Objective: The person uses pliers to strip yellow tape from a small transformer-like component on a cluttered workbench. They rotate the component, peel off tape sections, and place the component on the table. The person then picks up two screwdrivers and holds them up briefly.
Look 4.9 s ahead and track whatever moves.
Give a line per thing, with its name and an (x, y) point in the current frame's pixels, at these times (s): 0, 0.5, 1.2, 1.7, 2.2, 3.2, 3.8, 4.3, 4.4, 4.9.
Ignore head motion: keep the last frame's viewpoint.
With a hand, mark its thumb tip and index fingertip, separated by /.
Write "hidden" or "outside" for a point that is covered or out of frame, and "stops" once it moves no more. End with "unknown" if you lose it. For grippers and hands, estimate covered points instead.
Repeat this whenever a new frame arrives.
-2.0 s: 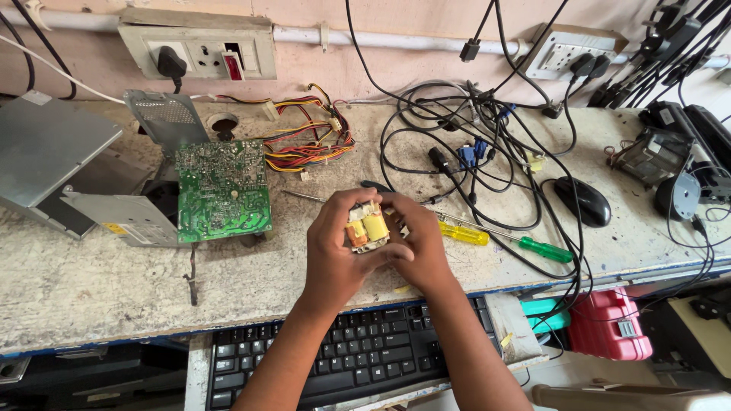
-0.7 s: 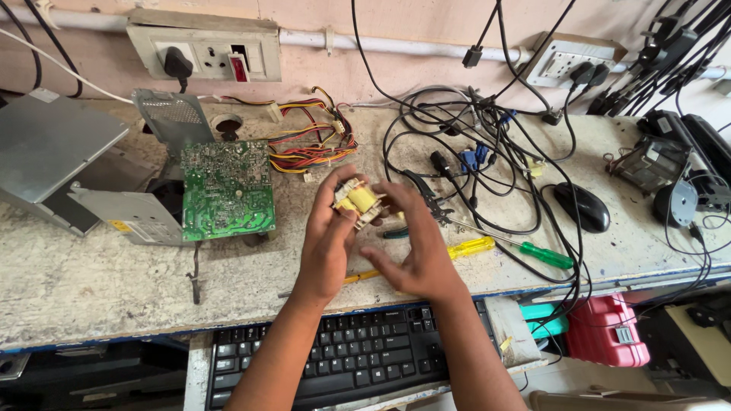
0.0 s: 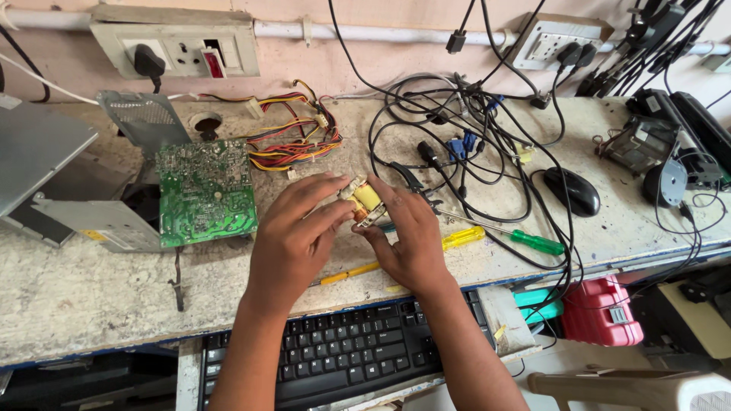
left hand: (343, 216)/(351, 198) (345, 224)/(348, 202) (328, 198)/(326, 188) (344, 217)/(353, 200) (333, 209)/(336, 203) (341, 201)/(340, 184) (340, 203)/(332, 198) (334, 202)/(335, 205) (334, 203)/(334, 210) (343, 208)/(357, 174)
right hand: (360, 229)/(374, 177) (361, 230)/(368, 177) (354, 236)/(362, 183) (358, 230)/(371, 179) (361, 234)/(363, 184) (360, 221)/(384, 173) (362, 227)/(371, 181) (358, 223)/(379, 176) (362, 219)/(384, 173) (370, 217)/(384, 174)

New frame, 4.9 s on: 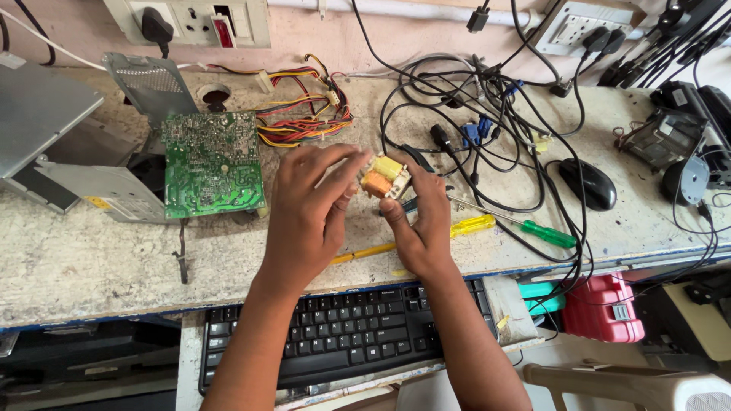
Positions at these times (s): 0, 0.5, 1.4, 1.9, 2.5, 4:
crumpled yellow tape scrap: hidden hidden (379, 192) (354, 256) (321, 341) (321, 341)
left hand: (351, 189)/(368, 154) (356, 186)/(353, 179) (376, 202)/(371, 192) (365, 200)/(369, 189) (356, 199)/(364, 191) (374, 214)/(359, 161)
right hand: (378, 200)/(395, 156) (372, 201)/(386, 160) (408, 173)/(381, 176) (397, 183)/(372, 176) (379, 191)/(374, 174) (394, 181)/(390, 168)

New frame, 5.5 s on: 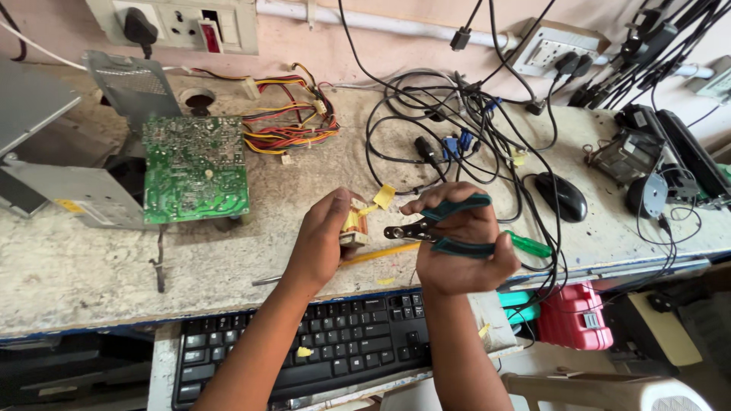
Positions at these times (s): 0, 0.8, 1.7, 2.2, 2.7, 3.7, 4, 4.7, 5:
small transformer with yellow tape: (353, 224) (361, 234) (350, 228) (348, 228) (340, 224) (338, 230) (338, 228) (338, 223) (336, 221)
teal-handled pliers: (432, 231) (396, 232) (395, 203) (394, 204) (382, 219) (393, 203) (389, 205) (384, 231) (375, 235)
narrow yellow tape strip: hidden hidden hidden (352, 212) (364, 250) (394, 344) stops
left hand: (342, 190)/(362, 211) (358, 196)/(358, 229) (331, 189)/(361, 214) (334, 193)/(356, 211) (315, 185)/(351, 206) (315, 191)/(350, 208) (308, 188)/(345, 203) (307, 181)/(350, 200) (307, 181)/(350, 198)
right hand: (510, 237)/(450, 200) (450, 254)/(404, 202) (480, 204)/(425, 132) (486, 183)/(427, 142) (418, 283)/(429, 174) (469, 176)/(416, 165) (464, 180)/(409, 163) (416, 293)/(465, 195) (369, 292)/(443, 224)

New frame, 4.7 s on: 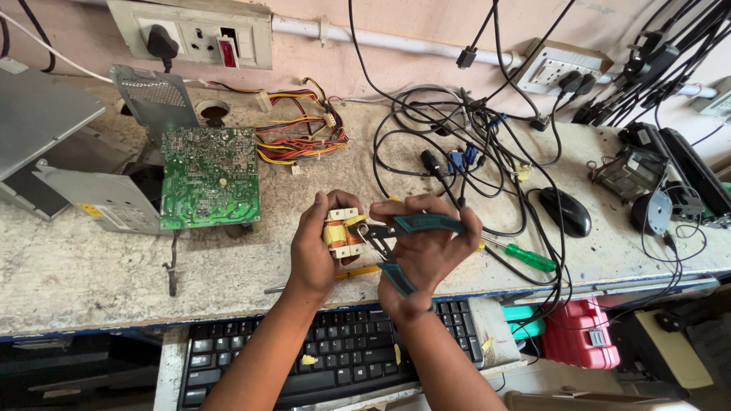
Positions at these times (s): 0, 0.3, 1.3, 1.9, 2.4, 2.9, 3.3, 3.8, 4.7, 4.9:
small transformer with yellow tape: (344, 233) (342, 230) (341, 232) (333, 223) (336, 230) (326, 228) (336, 226) (333, 229) (338, 232) (349, 236)
teal-handled pliers: (389, 241) (381, 245) (419, 194) stops
left hand: (315, 191)/(356, 210) (315, 191)/(356, 208) (314, 192)/(348, 211) (311, 191)/(338, 205) (320, 196)/(333, 214) (316, 196)/(331, 212) (324, 198)/(341, 216) (317, 187)/(340, 210) (291, 208)/(350, 211) (313, 228)/(353, 221)
right hand: (420, 303)/(469, 208) (373, 301)/(448, 236) (370, 214)/(425, 149) (343, 223)/(344, 203) (341, 233)/(348, 239) (334, 241)/(342, 239) (341, 239)/(344, 243) (378, 239)/(380, 238) (356, 258)/(367, 249) (358, 248)/(366, 249)

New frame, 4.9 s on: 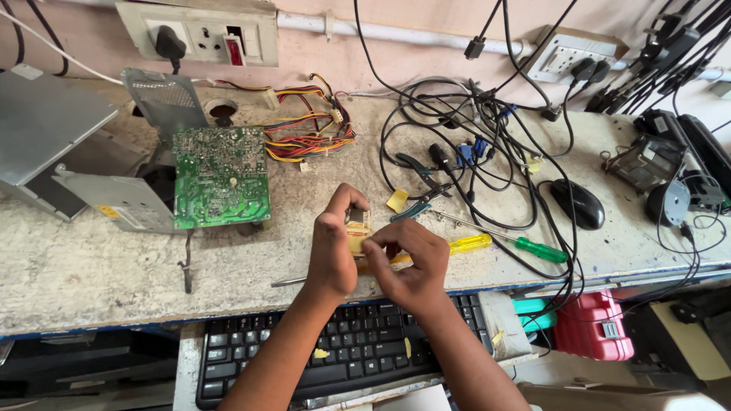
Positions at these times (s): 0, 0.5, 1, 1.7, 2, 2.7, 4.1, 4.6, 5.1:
teal-handled pliers: (428, 187) (428, 187) (428, 187) (428, 187) (428, 187) (428, 187) (371, 206) (383, 215) (386, 224)
left hand: (323, 225)/(361, 217) (285, 187)/(361, 222) (290, 190)/(368, 225) (300, 195)/(367, 215) (347, 199)/(367, 194) (363, 251)/(356, 207) (352, 190)/(362, 201) (382, 219)/(373, 198) (383, 271)/(363, 223)
right hand: (367, 243)/(375, 244) (378, 240)/(389, 244) (372, 235)/(378, 228) (365, 268)/(372, 233) (363, 242)/(367, 219) (437, 212)/(442, 199) (403, 232)/(402, 213) (440, 190)/(393, 126) (420, 240)/(409, 148)

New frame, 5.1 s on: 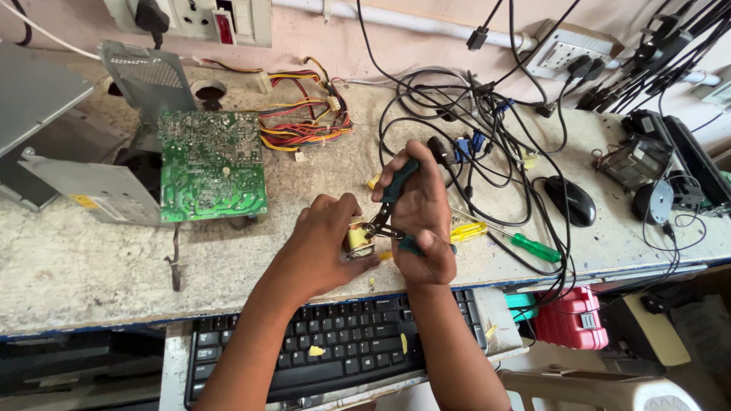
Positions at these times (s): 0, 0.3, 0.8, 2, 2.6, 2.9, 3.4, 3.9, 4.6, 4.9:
teal-handled pliers: (388, 220) (382, 235) (389, 234) (379, 224) (380, 233) (381, 225) (383, 228) (383, 233) (370, 221) (382, 222)
right hand: (423, 237)/(410, 141) (422, 255)/(394, 152) (447, 255)/(416, 158) (443, 221)/(376, 163) (412, 256)/(389, 172) (391, 222)/(384, 179) (420, 213)/(400, 148) (405, 243)/(402, 176) (379, 216)/(364, 177) (400, 202)/(399, 141)

